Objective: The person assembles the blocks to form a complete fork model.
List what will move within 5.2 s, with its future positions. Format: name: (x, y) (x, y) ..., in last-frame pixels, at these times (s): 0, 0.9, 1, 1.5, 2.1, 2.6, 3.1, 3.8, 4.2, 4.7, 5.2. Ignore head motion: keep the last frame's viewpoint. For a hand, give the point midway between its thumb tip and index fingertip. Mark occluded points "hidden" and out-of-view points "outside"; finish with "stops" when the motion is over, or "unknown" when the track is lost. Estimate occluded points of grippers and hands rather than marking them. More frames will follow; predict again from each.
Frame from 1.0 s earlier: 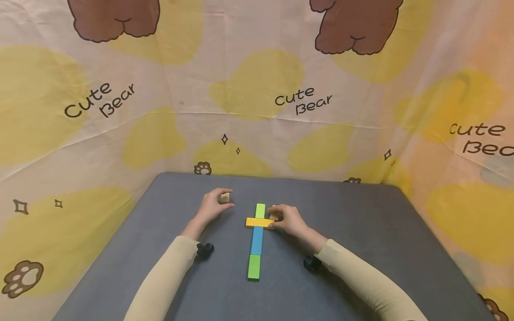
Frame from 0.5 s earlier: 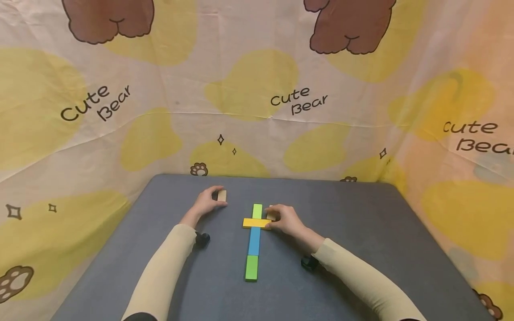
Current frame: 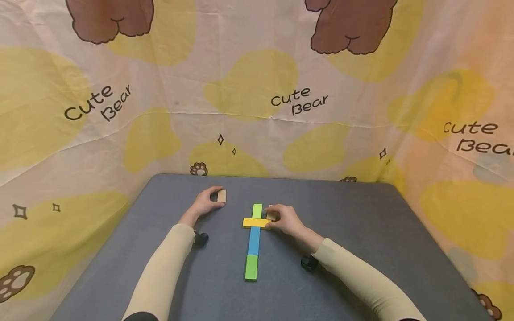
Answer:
small plain wooden block: (222, 196) (225, 195) (226, 195) (232, 199) (238, 205) (241, 207) stops
left hand: (220, 196) (224, 196) (225, 196) (231, 200) (237, 206) (240, 209) stops

